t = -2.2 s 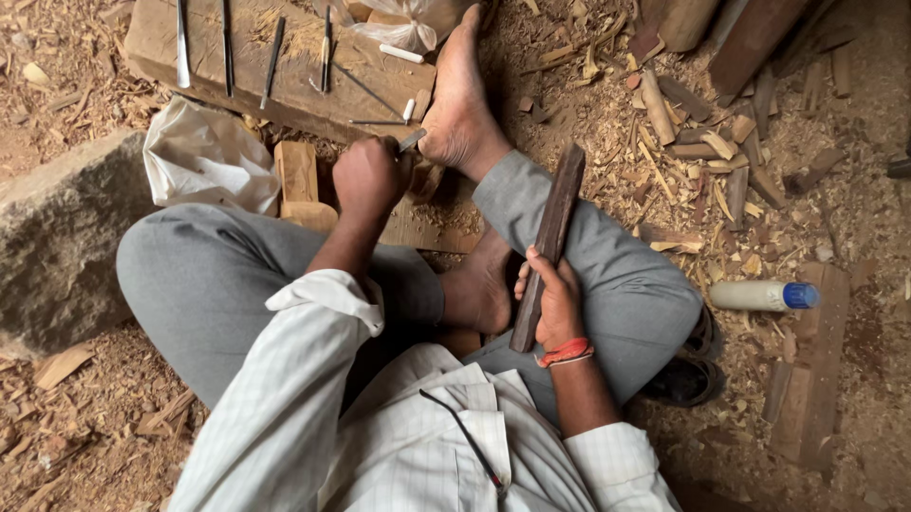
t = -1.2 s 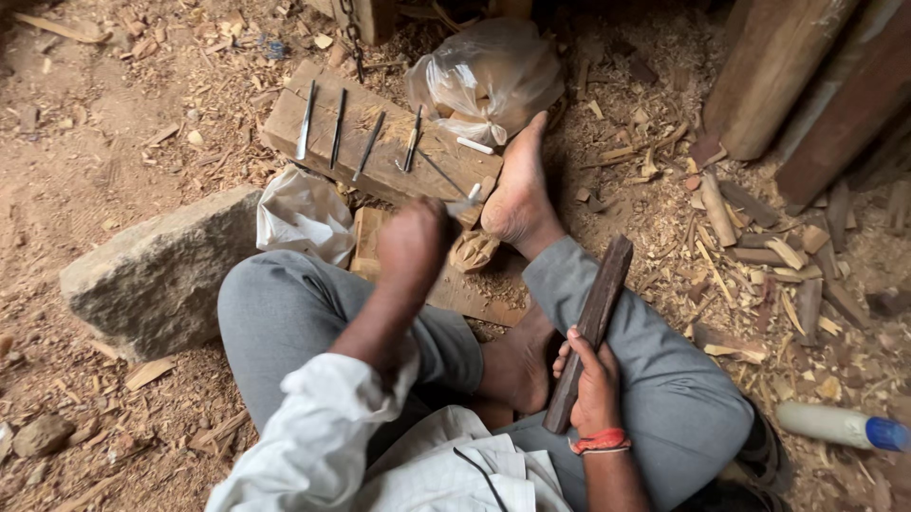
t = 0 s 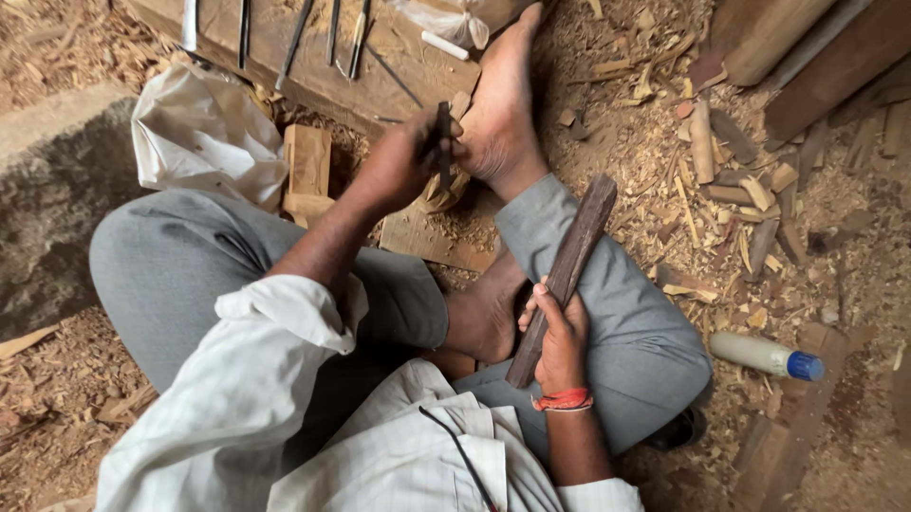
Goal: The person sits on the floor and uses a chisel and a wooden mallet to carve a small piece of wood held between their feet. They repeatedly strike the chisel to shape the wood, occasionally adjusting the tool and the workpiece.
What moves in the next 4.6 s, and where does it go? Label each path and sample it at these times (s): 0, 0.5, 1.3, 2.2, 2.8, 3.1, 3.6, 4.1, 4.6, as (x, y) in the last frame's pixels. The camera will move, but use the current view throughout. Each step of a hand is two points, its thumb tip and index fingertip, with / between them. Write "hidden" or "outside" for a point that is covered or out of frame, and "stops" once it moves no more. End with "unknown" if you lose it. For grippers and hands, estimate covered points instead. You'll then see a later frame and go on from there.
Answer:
dark wooden mallet stick: (564, 279) (576, 228) (522, 152) (548, 157) (553, 157) (525, 158) (503, 154) (556, 166) (537, 168)
wide flat steel chisel: (444, 145) (479, 107) (487, 120) (488, 128) (491, 128) (490, 131) hidden hidden hidden
left hand: (448, 135)/(455, 128) (468, 140)/(468, 130) (481, 141)/(477, 132) (481, 152)/(483, 142) (475, 155)/(481, 145) (479, 154)/(481, 148) (481, 159)/(478, 151) (481, 147)/(471, 142) (482, 145)/(474, 143)
right hand: (540, 290)/(543, 282) (548, 264)/(579, 228) (506, 201)/(552, 148) (533, 197)/(583, 149) (532, 198)/(587, 149) (510, 203)/(558, 143) (511, 196)/(572, 145) (529, 192)/(587, 142) (525, 199)/(573, 141)

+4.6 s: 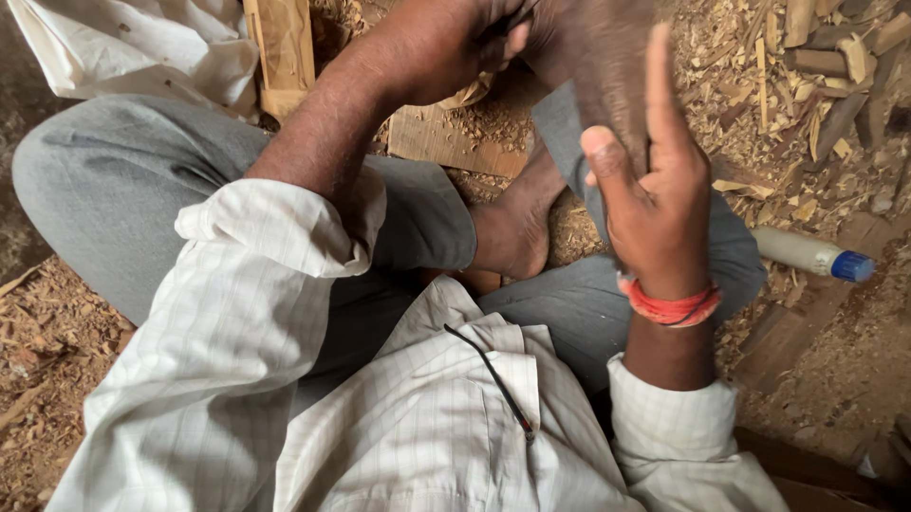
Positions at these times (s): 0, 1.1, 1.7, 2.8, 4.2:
dark wooden mallet stick: (612, 85) (614, 93) (616, 92) (634, 115) (632, 124)
wide flat steel chisel: hidden hidden (526, 22) (509, 36) hidden
left hand: (519, 34)/(507, 29) (514, 48)/(504, 39) (525, 51)/(513, 38) (510, 55)/(520, 51) outside
right hand: (592, 135)/(672, 41) (587, 145)/(674, 55) (597, 147)/(673, 81) (607, 168)/(691, 107) (599, 159)/(663, 110)

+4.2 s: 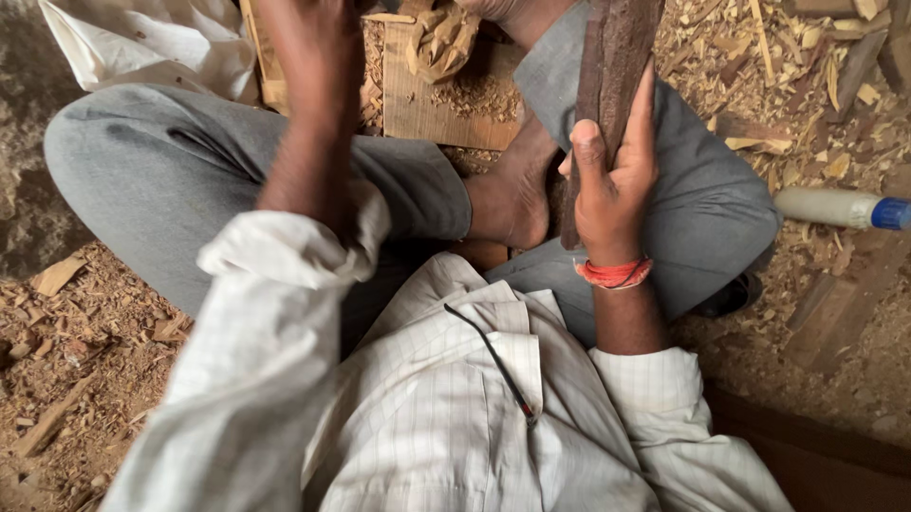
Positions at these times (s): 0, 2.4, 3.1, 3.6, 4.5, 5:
dark wooden mallet stick: (612, 92) hidden (660, 103) (652, 118) (602, 115) (611, 120)
wide flat steel chisel: hidden hidden (395, 101) (419, 90) outside outside
left hand: outside (408, 57)/(404, 52) (392, 27)/(384, 21) (390, 43)/(384, 34) outside outside

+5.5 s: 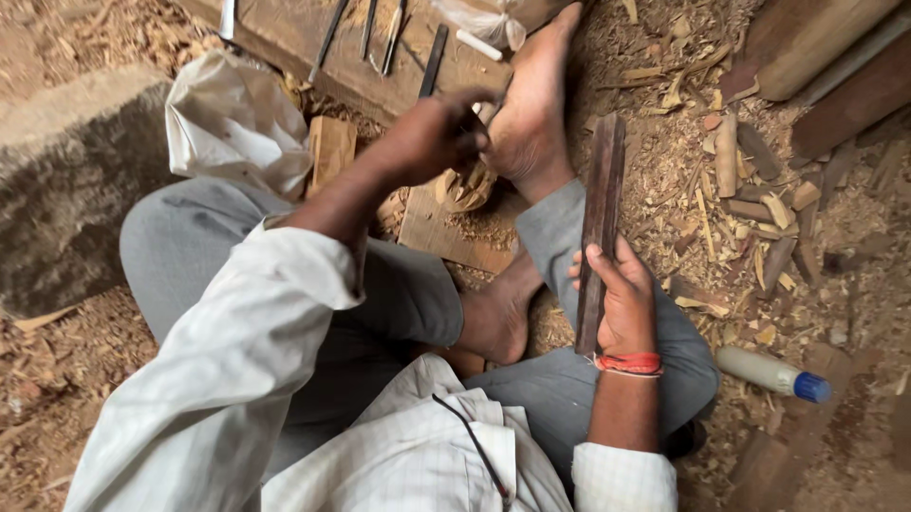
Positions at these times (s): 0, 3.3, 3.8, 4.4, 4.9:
dark wooden mallet stick: (599, 235) (566, 120) (570, 125) (585, 144) (648, 222)
slim black chisel: (470, 121) hidden hidden (476, 138) (474, 151)
right hand: (593, 249)/(591, 232) (571, 143)/(575, 105) (571, 148)/(578, 113) (566, 167)/(578, 119) (638, 228)/(641, 199)

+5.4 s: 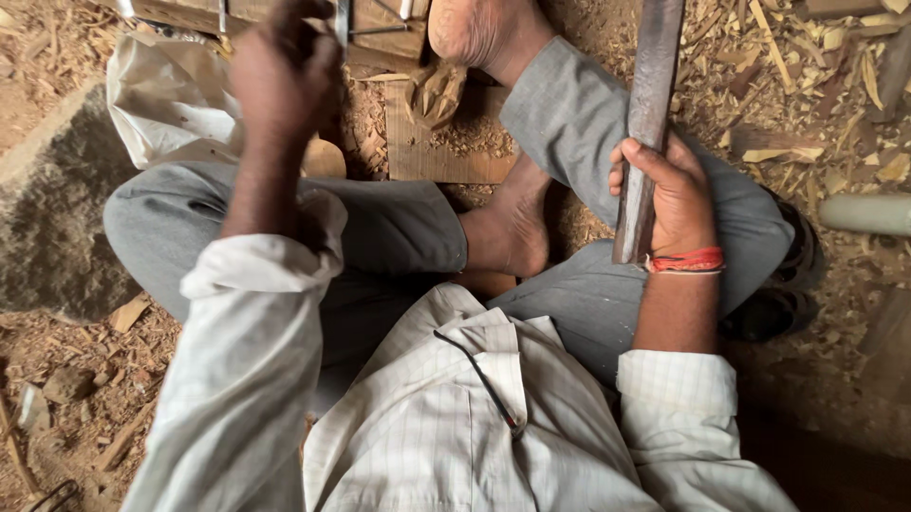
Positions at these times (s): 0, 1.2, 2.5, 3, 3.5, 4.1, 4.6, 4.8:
dark wooden mallet stick: (648, 125) (628, 152) (435, 276) (472, 220) (409, 214) (421, 192) (411, 232) (398, 244)
shiny silver gouge chisel: hidden outside (410, 135) (415, 140) (397, 145) (400, 126) (397, 138) (395, 137)
left hand: (321, 38)/(326, 22) outside (401, 173)/(421, 147) (397, 168)/(430, 147) (381, 151)/(425, 139) (386, 132)/(433, 116) (380, 141)/(424, 128) (385, 142)/(423, 128)
right hand: (632, 143)/(630, 133) (617, 168)/(609, 160) (496, 244)/(495, 217) (504, 201)/(500, 182) (487, 225)/(474, 183) (459, 227)/(473, 181) (447, 260)/(460, 213) (443, 262)/(459, 211)

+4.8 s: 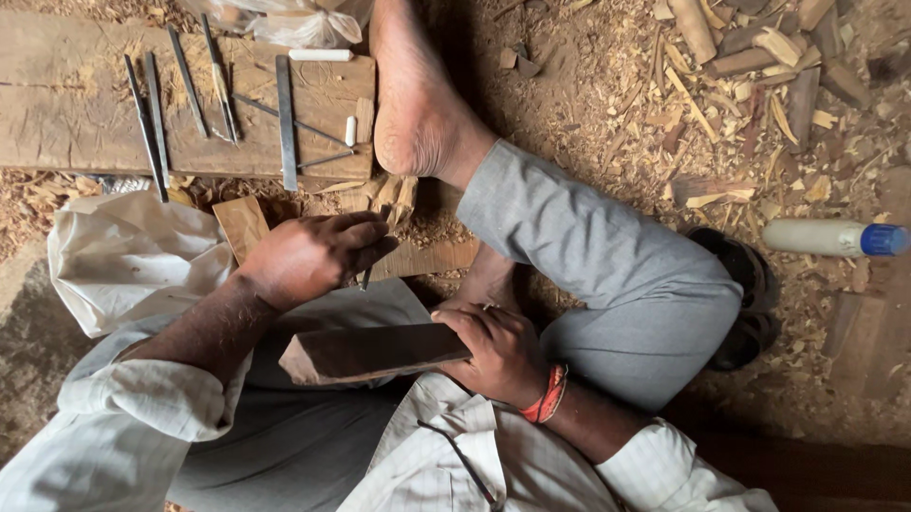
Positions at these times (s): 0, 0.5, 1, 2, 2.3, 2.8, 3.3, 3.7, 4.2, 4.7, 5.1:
dark wooden mallet stick: (391, 353) (379, 366) (384, 326) (533, 209) (528, 209) (459, 231) (418, 222) (500, 199) (424, 210) (420, 216) (507, 206)
shiny silver gouge chisel: (373, 249) (376, 245) (377, 243) (358, 186) (361, 188) (383, 199) (380, 184) (378, 173) (367, 158) (356, 142) (347, 128)
left hand: (365, 256)/(397, 236) (359, 251)/(398, 238) (361, 263)/(394, 238) (375, 196)/(379, 182) (378, 198)/(382, 182) (377, 210)/(385, 185) (375, 207)/(385, 201) (361, 196)/(380, 176) (361, 190)/(379, 174) (360, 192)/(394, 179) (353, 164)/(345, 143)
right hand: (437, 358)/(441, 312) (434, 354)/(439, 306) (435, 340)/(443, 293) (496, 285)/(519, 261) (493, 287)/(514, 259) (455, 293)/(487, 251) (434, 291)/(462, 247) (481, 272)/(499, 254) (437, 283)/(466, 248) (435, 286)/(465, 254) (492, 263)/(503, 248)

